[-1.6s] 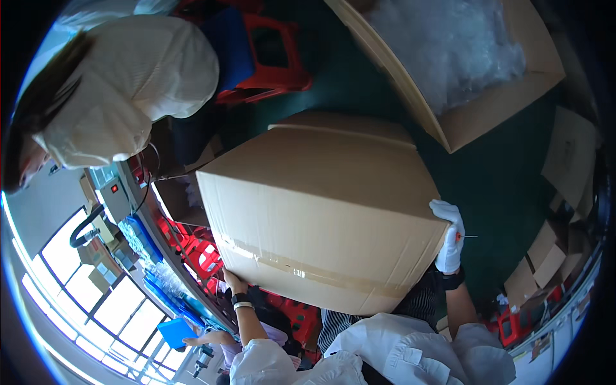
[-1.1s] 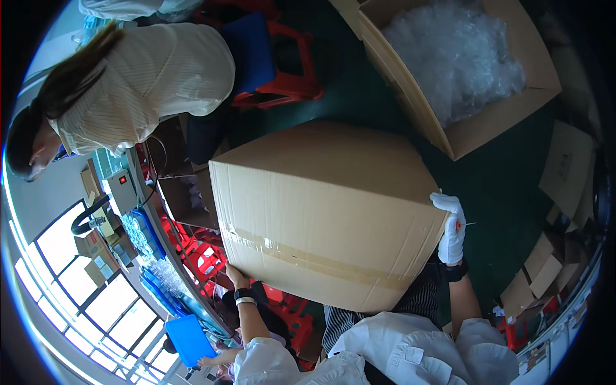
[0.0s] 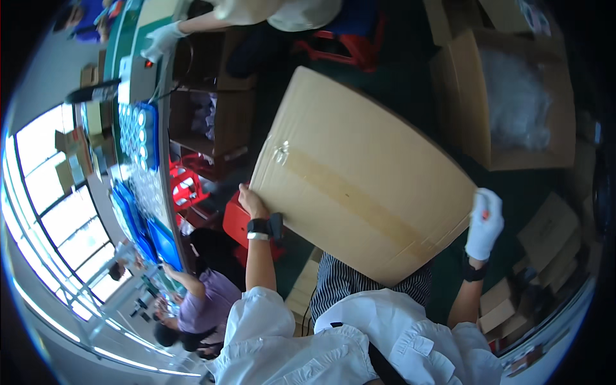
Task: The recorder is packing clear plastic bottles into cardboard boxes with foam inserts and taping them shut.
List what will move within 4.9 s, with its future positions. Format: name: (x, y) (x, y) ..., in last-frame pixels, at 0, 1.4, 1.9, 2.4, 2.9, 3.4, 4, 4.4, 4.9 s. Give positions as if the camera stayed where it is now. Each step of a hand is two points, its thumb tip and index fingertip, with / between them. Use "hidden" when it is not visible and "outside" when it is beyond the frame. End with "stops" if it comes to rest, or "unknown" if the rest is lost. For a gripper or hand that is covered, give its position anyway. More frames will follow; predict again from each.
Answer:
large cardboard box of clear bottles: (358, 178) (351, 188) (357, 190) (365, 194) (374, 218) (368, 202) (361, 200) (365, 202) (341, 184)
orange-handled awl: (486, 215) hidden hidden (438, 273) hidden hidden hidden (344, 238) (373, 217)
left hand: (240, 184)/(251, 184) (313, 173)/(296, 150) (358, 201)/(355, 179) (400, 236)/(402, 216) (381, 271)/(377, 255) (381, 190)/(379, 188) (357, 177)/(362, 184) (338, 161)/(345, 154) (344, 166)/(351, 168)
right hand: (468, 197)/(473, 185) (310, 158)/(316, 152) (433, 246)/(428, 233) (436, 282)/(437, 273) (413, 255)/(413, 250) (429, 255)/(436, 241) (423, 256)/(422, 244) (341, 243)/(340, 228) (290, 150)/(292, 148)

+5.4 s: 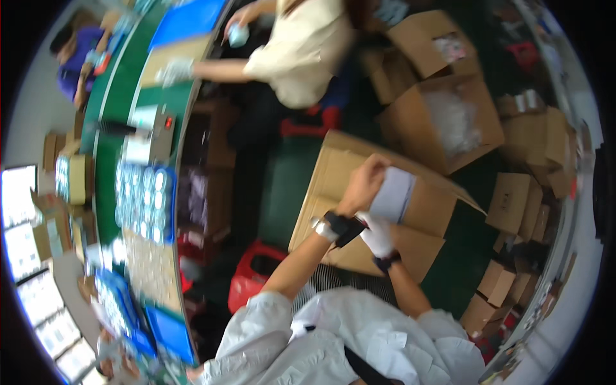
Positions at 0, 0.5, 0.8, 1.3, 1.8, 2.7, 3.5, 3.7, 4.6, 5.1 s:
large cardboard box of clear bottles: (380, 204) (392, 201) (385, 189) (378, 190) (385, 192) (375, 206) (379, 208) (366, 214) (391, 203) (389, 204)
orange-handled awl: (423, 186) (443, 147) (435, 119) (423, 142) (412, 163) (377, 301) (451, 148) (429, 166) (437, 154) (427, 119)
left hand: (390, 172)/(392, 163) (336, 205)/(327, 184) (306, 218)/(295, 212) (307, 221)/(296, 216) (349, 218)/(352, 197) (333, 286)/(331, 268) (328, 276)/(326, 268) (317, 282)/(314, 272) (419, 170)/(407, 172) (421, 169)/(408, 173)
right hand: (369, 225)/(368, 220) (438, 149)/(443, 145) (428, 124)/(434, 126) (397, 148)/(404, 150) (411, 169)/(419, 157) (380, 302)/(379, 292) (446, 151)/(446, 142) (429, 167)/(425, 161) (435, 156)/(435, 155) (429, 121)/(427, 122)

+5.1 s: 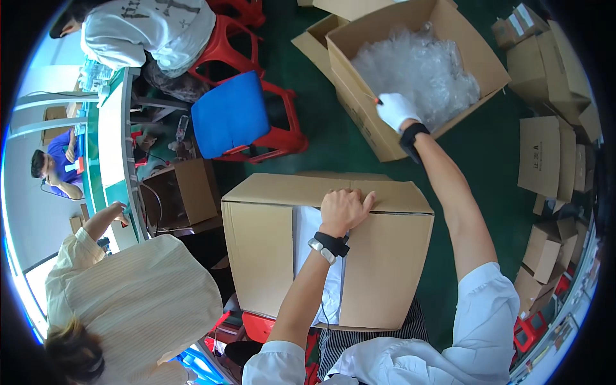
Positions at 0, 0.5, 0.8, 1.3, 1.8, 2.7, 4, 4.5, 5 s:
large cardboard box of clear bottles: (324, 258) (321, 255) (323, 258) (316, 263) (319, 278) (334, 272) (334, 258) (340, 271) (348, 279)
orange-handled awl: (377, 101) (395, 157) (392, 156) (385, 154) (348, 278) hidden hidden hidden (382, 300)
open cardboard box of plastic wrap: (416, 79) (374, 103) (363, 117) (372, 120) stops
left hand: (370, 193)/(355, 200) (368, 189)/(354, 197) (367, 184)/(357, 189) (315, 224)/(304, 201) (295, 276)/(281, 254) (270, 310)/(259, 296) (315, 301)/(310, 289) (286, 296)/(292, 288) (290, 303)/(295, 294)
right hand: (379, 104)/(379, 105) (398, 165)/(399, 162) (362, 175)/(360, 174) (374, 167)/(376, 163) (358, 280)/(360, 275) (403, 288)/(411, 282) (413, 268)/(420, 265) (403, 290)/(406, 284) (386, 300)/(398, 296)

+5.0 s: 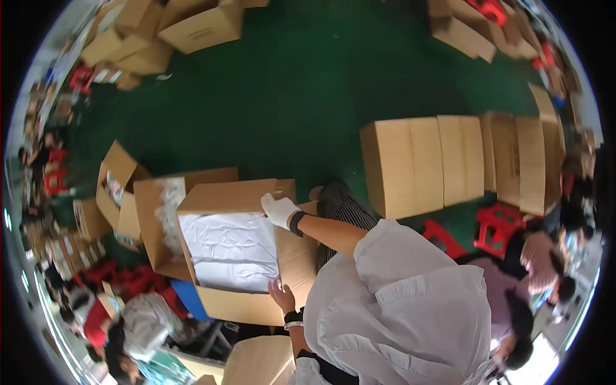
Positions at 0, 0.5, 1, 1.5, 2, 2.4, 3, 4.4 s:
large cardboard box of clear bottles: (239, 248) (232, 236) (228, 234) (231, 235) (230, 232) (229, 234) (228, 238) (242, 231)
orange-handled awl: (265, 216) (340, 232) (411, 208) (400, 193) (406, 208) (417, 173) (401, 191) (296, 236)
left hand: (283, 285)/(275, 280) (277, 271)/(265, 260) (286, 237)/(263, 222) (282, 242)/(269, 226) (281, 244)/(266, 226) unknown
right hand: (265, 212)/(264, 199) (342, 232)/(342, 228) (409, 211)/(408, 212) (397, 196)/(396, 198) (403, 211)/(402, 213) (413, 172)/(413, 176) (399, 191)/(398, 191) (295, 242)/(298, 238)

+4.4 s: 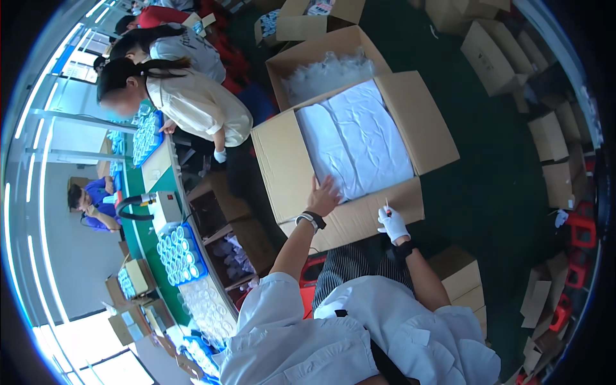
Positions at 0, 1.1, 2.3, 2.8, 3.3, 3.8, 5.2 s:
orange-handled awl: (388, 209) (324, 214) (305, 225) (301, 222) (302, 232) stops
white packing paper sheet: (354, 141) (354, 141) (354, 141) (354, 141) (354, 141) (330, 158) (275, 242)
left hand: (338, 196)/(335, 190) (302, 221)/(285, 208) (308, 218)/(293, 207) (308, 218)/(294, 208) (303, 240)/(296, 233) (318, 284)/(319, 285) (241, 228)/(240, 223)
right hand: (380, 209)/(380, 210) (329, 223)/(331, 220) (319, 226)/(319, 229) (313, 218)/(312, 222) (320, 208)/(318, 203) (325, 116)/(331, 99) (325, 238)/(314, 234)

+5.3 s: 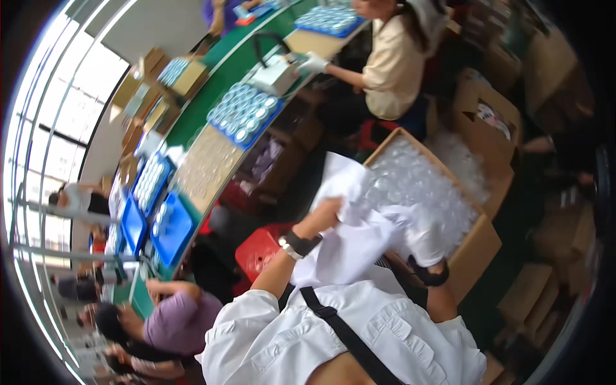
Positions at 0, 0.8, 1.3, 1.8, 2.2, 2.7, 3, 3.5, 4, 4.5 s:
white packing paper sheet: (356, 226) (374, 224) (349, 207) (368, 218) (331, 215) hidden hidden hidden hidden hidden
left hand: (344, 217)/(350, 211) (362, 249)/(368, 233) (349, 201)/(346, 185) (369, 237)/(377, 224) (340, 230)/(331, 206) (335, 250)/(332, 237) (325, 248)/(324, 238) (258, 171)/(253, 179) (249, 150)/(256, 154) (178, 230)/(170, 229)
right hand: (400, 217)/(396, 217) (368, 217)/(368, 209) (350, 225)/(361, 197) (360, 217)/(360, 212) (328, 218)/(322, 210) (321, 236)/(315, 231) (328, 247)/(328, 245) (340, 220)/(341, 218) (330, 240)/(332, 240) (340, 281)/(339, 279)

